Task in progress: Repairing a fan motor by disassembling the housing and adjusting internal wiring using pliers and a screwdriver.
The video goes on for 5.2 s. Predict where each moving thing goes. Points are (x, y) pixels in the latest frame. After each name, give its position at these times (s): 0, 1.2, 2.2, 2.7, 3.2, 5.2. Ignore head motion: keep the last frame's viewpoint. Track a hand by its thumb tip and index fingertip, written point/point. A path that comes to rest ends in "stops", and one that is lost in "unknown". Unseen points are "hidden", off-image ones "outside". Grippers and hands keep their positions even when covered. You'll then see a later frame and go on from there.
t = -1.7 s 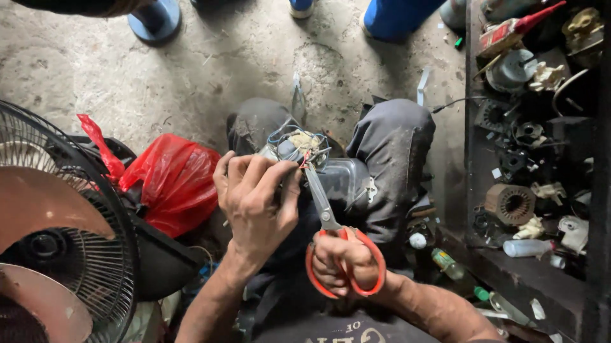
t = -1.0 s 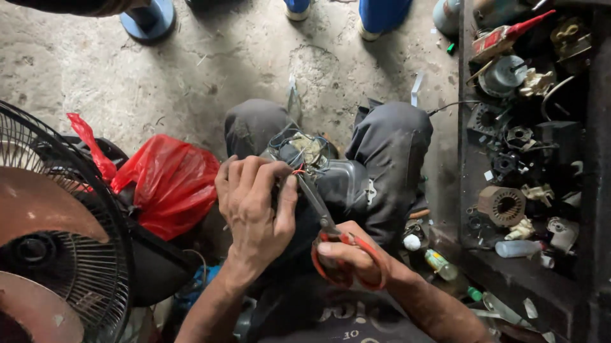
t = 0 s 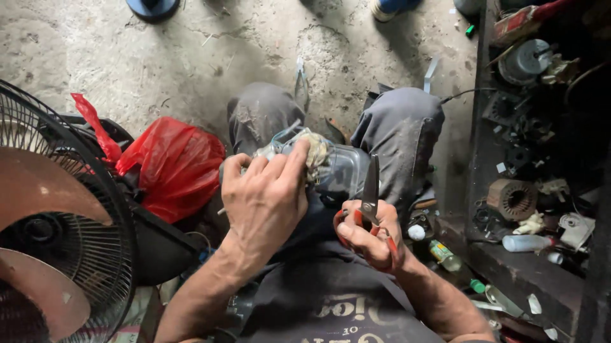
orange-handled scissors: (368, 212) (383, 187) (333, 203) (372, 212) (437, 222) hidden
fan motor with black mounting base: (320, 167) (304, 155) (331, 168) (327, 168) (332, 156) (323, 175)
left hand: (302, 162)/(309, 139) (286, 144)/(289, 136) (303, 149)/(302, 154) (308, 166)/(295, 158) (294, 140)/(267, 109) (233, 249)/(238, 237)
right hand: (338, 223)/(352, 241) (326, 204)/(344, 196) (340, 201)/(329, 242) (346, 230)/(349, 235) (453, 214)/(443, 224) (362, 161)/(347, 172)

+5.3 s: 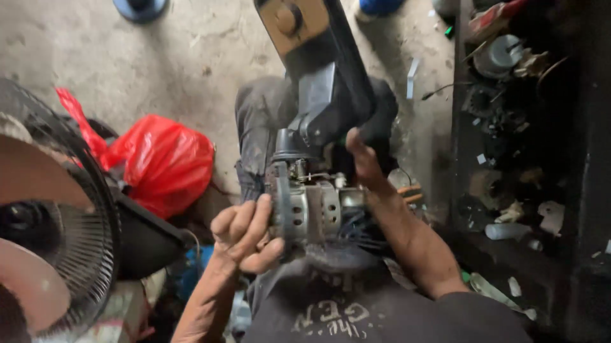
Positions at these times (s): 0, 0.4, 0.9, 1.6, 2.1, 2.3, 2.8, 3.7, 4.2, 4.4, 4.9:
fan motor with black mounting base: (301, 167) (264, 171) (286, 158) (270, 191) (249, 202) (244, 200) (240, 196) (241, 201) (276, 187) (291, 178) (377, 145)
green and black screwdriver: (349, 160) (323, 151) (340, 174) (338, 195) (324, 219) (325, 204) (325, 197) (324, 212) (348, 185) (366, 186) (378, 195)
left hand: (265, 243)/(281, 242) (267, 238)/(242, 186) (295, 160)/(268, 132) (260, 205)/(247, 167) (212, 198)/(219, 152) (204, 191)/(215, 140) (205, 186)/(215, 141) (207, 193)/(216, 148) (293, 154)/(265, 102) (306, 152)/(285, 106) (364, 172)/(364, 95)
right hand: (356, 137)/(337, 145) (306, 134)/(292, 109) (318, 182)/(324, 169) (315, 195)/(320, 177) (303, 186)/(300, 182) (312, 181)/(310, 156) (304, 175)/(306, 165) (306, 181)/(295, 179) (319, 196)/(322, 170) (336, 196)/(344, 165) (347, 195)/(360, 186)

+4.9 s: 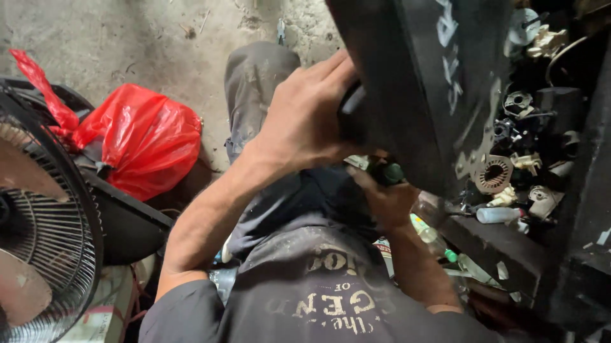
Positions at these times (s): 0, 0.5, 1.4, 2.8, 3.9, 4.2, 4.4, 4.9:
fan motor with black mounting base: (391, 119) (279, 125) (281, 122) (281, 91) (300, 78) (304, 81) (307, 69) (307, 82)
green and black screwdriver: (390, 174) (456, 181) (391, 155) (457, 169) (396, 139) (390, 140) (393, 130) (393, 134)
left hand: (375, 149)/(380, 58) (269, 112)/(276, 120) (245, 110)/(268, 107) (212, 65)/(238, 65) (291, 143)/(280, 139) (294, 130)/(282, 137) (292, 122)/(282, 132) (317, 154)/(297, 141)
right hand: (356, 173)/(370, 164) (432, 181)/(456, 160) (366, 159)/(381, 118) (456, 187)/(483, 145) (404, 155)/(440, 132) (394, 147)/(413, 126) (411, 151)/(417, 130) (409, 154)/(415, 119)

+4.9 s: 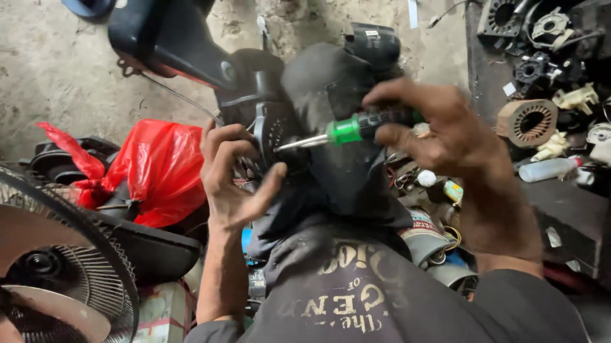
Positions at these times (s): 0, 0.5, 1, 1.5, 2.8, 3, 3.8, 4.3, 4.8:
fan motor with black mounting base: (248, 100) (250, 95) (253, 101) (254, 102) (251, 100) (255, 101) (253, 108) (248, 102) (266, 84)
green and black screwdriver: (353, 129) (349, 133) (347, 141) (362, 157) (362, 155) (364, 155) (374, 154) (368, 158) (378, 153)
left hand: (282, 169)/(256, 163) (289, 177)/(263, 170) (292, 189)/(271, 187) (291, 182)/(259, 154) (307, 186)/(277, 155) (309, 189)/(278, 156) (312, 187)/(279, 155) (310, 187)/(272, 144) (305, 177)/(267, 134)
right hand: (378, 144)/(370, 108) (354, 125)/(373, 111) (351, 132)/(362, 115) (355, 165)/(367, 137) (351, 167)/(377, 150) (354, 168)/(377, 151) (404, 147)/(398, 136) (378, 164)/(394, 137) (387, 168)/(402, 146)

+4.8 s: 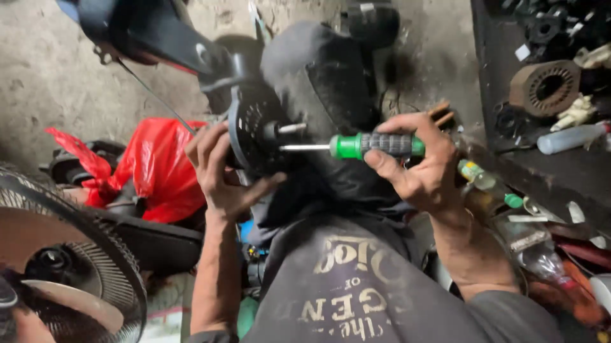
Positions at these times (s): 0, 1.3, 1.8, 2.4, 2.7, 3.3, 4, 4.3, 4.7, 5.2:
fan motor with black mounting base: (229, 86) (235, 89) (236, 88) (228, 89) (227, 90) (210, 97) (217, 99) (215, 96) stops
green and black screwdriver: (355, 146) (341, 154) (343, 144) (337, 140) (336, 141) (315, 146) (324, 138) (319, 138) (311, 135) (310, 135)
left hand: (284, 177)/(237, 137) (284, 180)/(239, 136) (274, 159)/(246, 132) (270, 155)/(242, 123) (269, 158)/(245, 125) (260, 161)/(222, 132) (259, 168)/(209, 134) (259, 168)/(212, 134) (253, 164)/(214, 136) (257, 169)/(217, 136)
right hand: (365, 162)/(380, 137) (361, 171)/(358, 131) (360, 164)/(358, 126) (342, 145)/(356, 124) (344, 135)/(356, 122) (331, 139)/(333, 129) (336, 149)/(327, 129) (330, 148)/(322, 127) (322, 150)/(336, 107) (343, 135)/(328, 93)

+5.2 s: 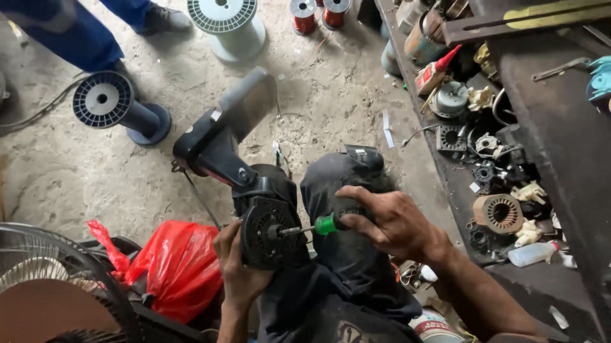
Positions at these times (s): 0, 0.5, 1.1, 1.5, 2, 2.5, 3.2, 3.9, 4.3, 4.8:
fan motor with black mounting base: (255, 193) (257, 198) (246, 197) (247, 199) (247, 197) (249, 203) stops
green and black screwdriver: (327, 225) (325, 224) (320, 222) (326, 201) (315, 208) (315, 214) (319, 214) (326, 210) (326, 203) (326, 205)
left hand: (274, 255)/(251, 224) (275, 254)/(253, 223) (275, 249)/(246, 227) (271, 255)/(244, 228) (271, 256)/(245, 228) (277, 257)/(250, 231) (284, 265)/(258, 233) (287, 258)/(261, 229) stops
right hand: (350, 227)/(341, 197) (343, 224)/(333, 210) (337, 227)/(331, 204) (356, 215)/(342, 196) (344, 217)/(331, 201) (325, 209)/(330, 194) (341, 214)/(333, 198) (328, 205)/(330, 191) (326, 207)/(339, 191) (325, 204)/(336, 188)

